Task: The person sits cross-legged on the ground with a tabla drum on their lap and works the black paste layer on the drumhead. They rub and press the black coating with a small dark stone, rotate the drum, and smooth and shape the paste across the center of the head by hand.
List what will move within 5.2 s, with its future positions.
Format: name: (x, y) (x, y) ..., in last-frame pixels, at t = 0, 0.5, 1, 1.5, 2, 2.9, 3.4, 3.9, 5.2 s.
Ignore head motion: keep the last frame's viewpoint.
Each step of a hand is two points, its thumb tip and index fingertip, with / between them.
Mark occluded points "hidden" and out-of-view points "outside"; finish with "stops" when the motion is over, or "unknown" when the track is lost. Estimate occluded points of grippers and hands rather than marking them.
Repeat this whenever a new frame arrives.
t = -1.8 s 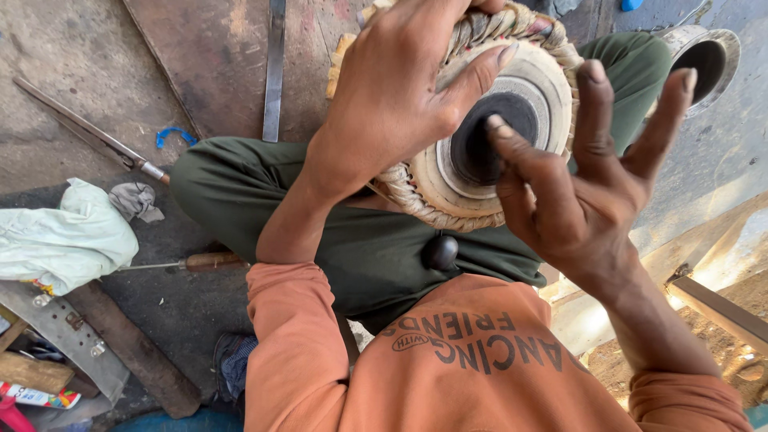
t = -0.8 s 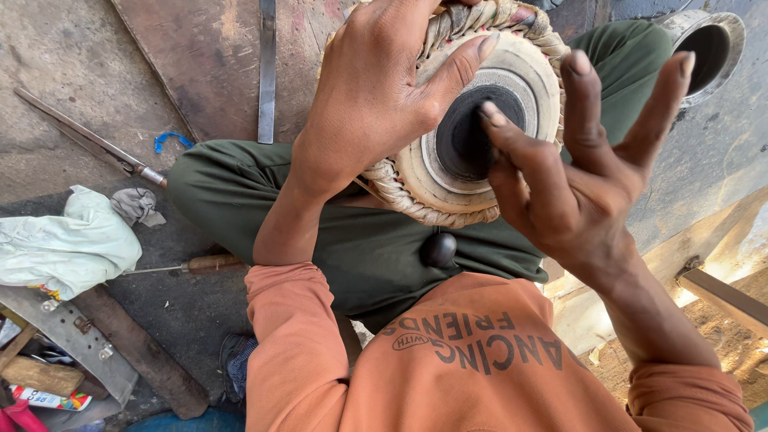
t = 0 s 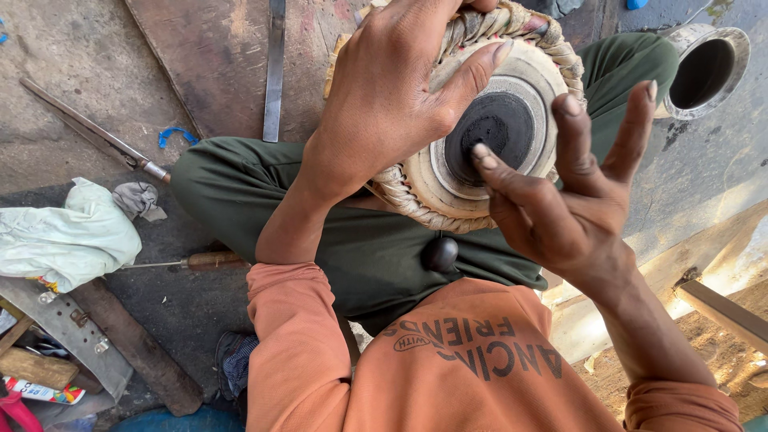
left hand: (498, 52)/(485, 5) (499, 52)/(483, 3) (501, 51)/(490, 1) (472, 43)/(461, 0) (478, 40)/(465, 14) (476, 39)/(459, 15) (472, 39)/(457, 17) (478, 36)/(461, 16) (463, 50)/outside
right hand: (497, 182)/(481, 158) (504, 178)/(501, 163) (545, 158)/(576, 118) (571, 119)/(607, 66) (525, 182)/(494, 162) (529, 171)/(509, 142) (516, 179)/(485, 151) (495, 182)/(480, 159) (568, 150)/(589, 90)

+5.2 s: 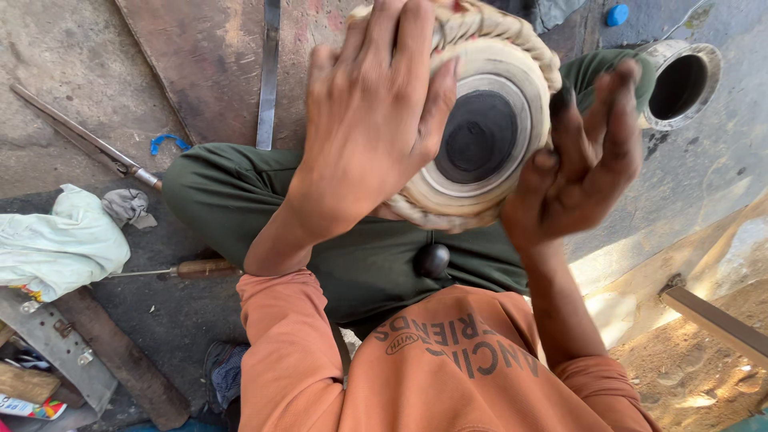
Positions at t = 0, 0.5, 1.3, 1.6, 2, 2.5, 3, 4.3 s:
left hand: (450, 62)/(425, 4) (470, 71)/(470, 22) (476, 53)/(470, 18) (481, 55)/(474, 16) (481, 55)/(470, 22) (473, 57)/(463, 25) (474, 57)/(464, 23) (467, 58)/(460, 32)
right hand: (550, 157)/(568, 100) (492, 177)/(480, 156) (492, 186)/(478, 166) (503, 180)/(480, 153) (491, 186)/(479, 166) (508, 168)/(499, 143) (506, 164)/(493, 138) (511, 161)/(498, 138)

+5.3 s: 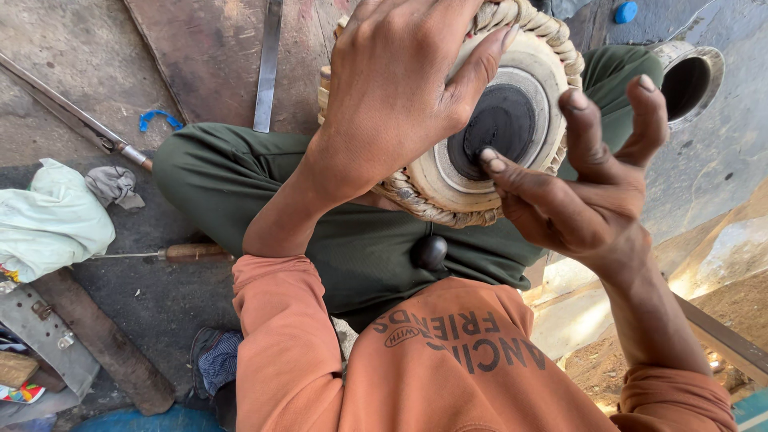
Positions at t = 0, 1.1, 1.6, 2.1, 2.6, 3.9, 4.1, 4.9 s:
right hand: (505, 175)/(496, 160) (519, 160)/(514, 138) (515, 163)/(510, 138) (499, 165)/(492, 142) (575, 153)/(619, 104) (495, 183)/(481, 161) (502, 174)/(487, 153) (519, 156)/(504, 130)

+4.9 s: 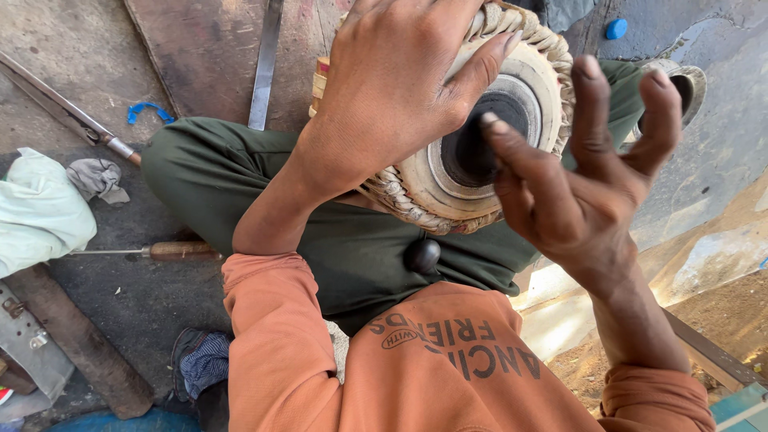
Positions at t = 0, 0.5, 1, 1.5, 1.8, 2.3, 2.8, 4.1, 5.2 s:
tabla drum: (455, 119) (460, 118) (458, 118) (458, 118) (455, 117) (463, 114) (454, 109) (442, 106) (441, 105)
left hand: (492, 46)/(483, 1) (493, 44)/(482, 4) (495, 46)/outside (494, 45)/outside (501, 40)/outside (484, 44)/outside (471, 21)/outside (486, 26)/outside (478, 24)/outside
right hand: (517, 163)/(504, 136) (495, 179)/(478, 153) (499, 188)/(480, 162) (505, 178)/(497, 158) (496, 169)/(488, 144) (578, 140)/(597, 94) (544, 128)/(552, 88) (507, 156)/(489, 127) (504, 153)/(486, 119)

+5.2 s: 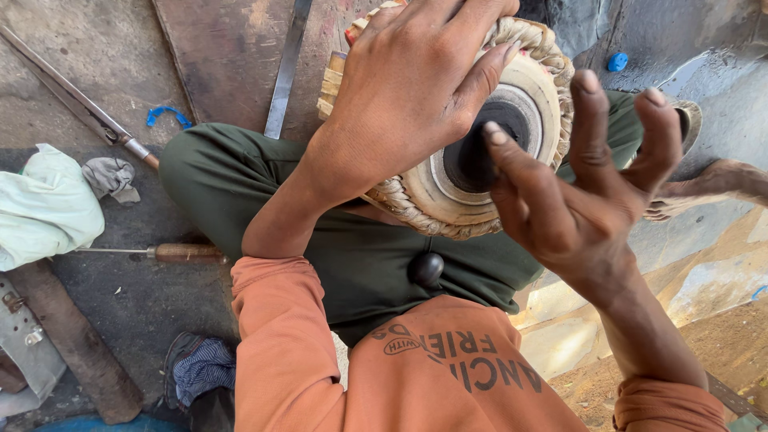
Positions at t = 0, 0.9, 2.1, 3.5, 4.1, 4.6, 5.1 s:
right hand: (512, 172)/(497, 140) (500, 194)/(488, 169) (514, 176)/(507, 153) (494, 195)/(485, 172) (494, 185)/(490, 165) (513, 169)/(512, 146) (495, 184)/(475, 164)

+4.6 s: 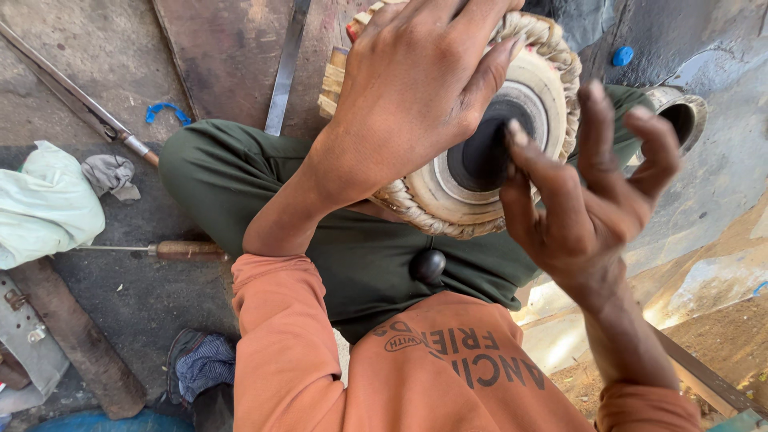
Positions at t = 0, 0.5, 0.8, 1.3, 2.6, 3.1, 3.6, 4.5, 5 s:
tabla drum: (461, 124) (462, 124) (462, 124) (467, 128) hidden (464, 130) (466, 133) stops
left hand: (512, 44)/outside (509, 46)/(504, 7) (509, 45)/outside (455, 19)/(447, 8) unknown
right hand: (516, 167)/(515, 144) (498, 182)/(478, 162) (537, 151)/(556, 128) (571, 148)/(591, 108) (503, 200)/(484, 185) (518, 193)/(506, 175) (515, 170)/(515, 145) (503, 204)/(489, 181) (517, 196)/(509, 170)

